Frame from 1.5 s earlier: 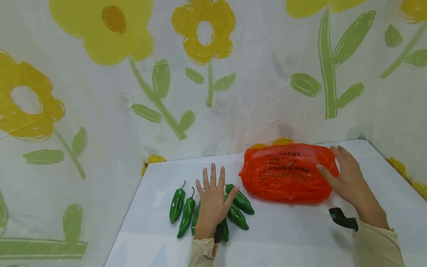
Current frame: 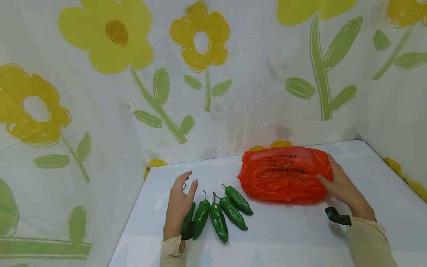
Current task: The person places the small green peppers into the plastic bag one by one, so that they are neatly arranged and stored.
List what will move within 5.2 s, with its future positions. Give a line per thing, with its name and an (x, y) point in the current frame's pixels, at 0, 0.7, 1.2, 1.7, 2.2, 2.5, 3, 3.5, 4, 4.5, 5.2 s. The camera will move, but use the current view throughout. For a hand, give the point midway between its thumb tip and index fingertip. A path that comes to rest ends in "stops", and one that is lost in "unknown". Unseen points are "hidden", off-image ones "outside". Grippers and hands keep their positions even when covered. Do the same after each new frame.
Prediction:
small green pepper: (177, 207) (177, 207) (177, 207) (177, 207) (178, 207) (179, 207) (179, 206) (177, 203) (180, 200) (188, 196) (201, 193)
left hand: (194, 177) (171, 185) (164, 196) (168, 202) (173, 205) (175, 206) (174, 205) (173, 202) (176, 199) (183, 195) (197, 192)

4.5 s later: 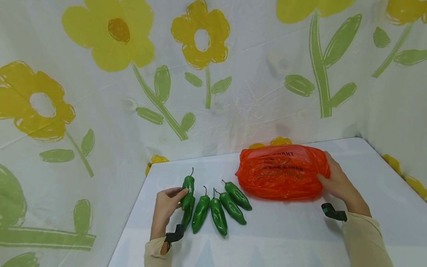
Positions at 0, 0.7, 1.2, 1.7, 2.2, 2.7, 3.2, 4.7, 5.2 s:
small green pepper: (187, 191) (200, 188) (207, 187) (216, 185) (227, 180) (243, 178) (258, 174) (294, 172) (297, 172)
left hand: (183, 191) (197, 187) (203, 186) (212, 183) (224, 179) (241, 176) (256, 172) (292, 169) (296, 169)

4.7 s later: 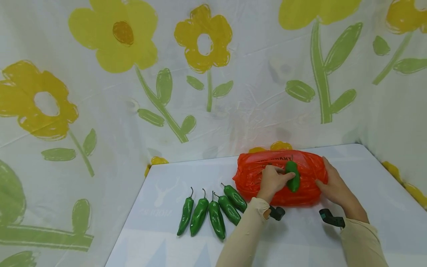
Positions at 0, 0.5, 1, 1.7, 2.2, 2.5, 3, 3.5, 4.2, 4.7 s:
small green pepper: (293, 177) (296, 177) (298, 177) (301, 177) stops
left hand: (291, 174) (295, 174) (297, 176) (301, 174) (304, 173) (304, 174) (305, 174) (299, 171) (273, 163) (238, 169)

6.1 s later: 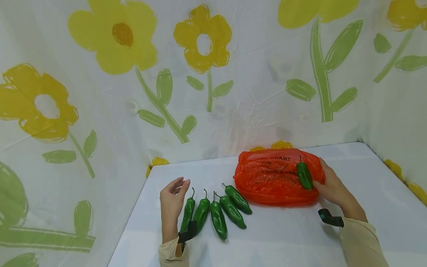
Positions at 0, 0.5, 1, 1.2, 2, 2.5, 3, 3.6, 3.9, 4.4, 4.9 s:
small green pepper: (188, 214) (188, 214) (188, 214) (188, 214) (188, 215) (188, 214) (190, 210) (192, 204) (197, 203) (206, 201) (209, 199)
left hand: (185, 180) (184, 185) (185, 190) (185, 192) (188, 204) (187, 205) (188, 200) (191, 193) (197, 191) (206, 189) (208, 186)

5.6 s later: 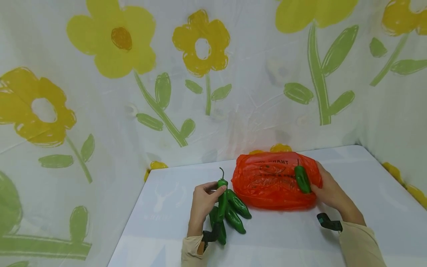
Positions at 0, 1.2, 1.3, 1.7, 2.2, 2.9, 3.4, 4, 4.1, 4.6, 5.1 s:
small green pepper: (222, 200) (248, 191) (251, 190) (258, 188) (267, 185) (278, 184) (284, 183) (289, 183) stops
left hand: (222, 186) (247, 178) (249, 177) (258, 175) (267, 173) (278, 172) (285, 172) (289, 172) stops

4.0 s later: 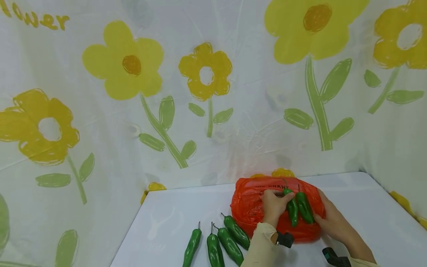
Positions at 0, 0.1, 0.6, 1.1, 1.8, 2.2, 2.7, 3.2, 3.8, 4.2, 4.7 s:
left hand: (291, 196) (290, 195) (291, 196) (291, 195) (292, 195) (293, 196) (292, 196) (281, 184) (240, 189) (206, 199) (191, 206)

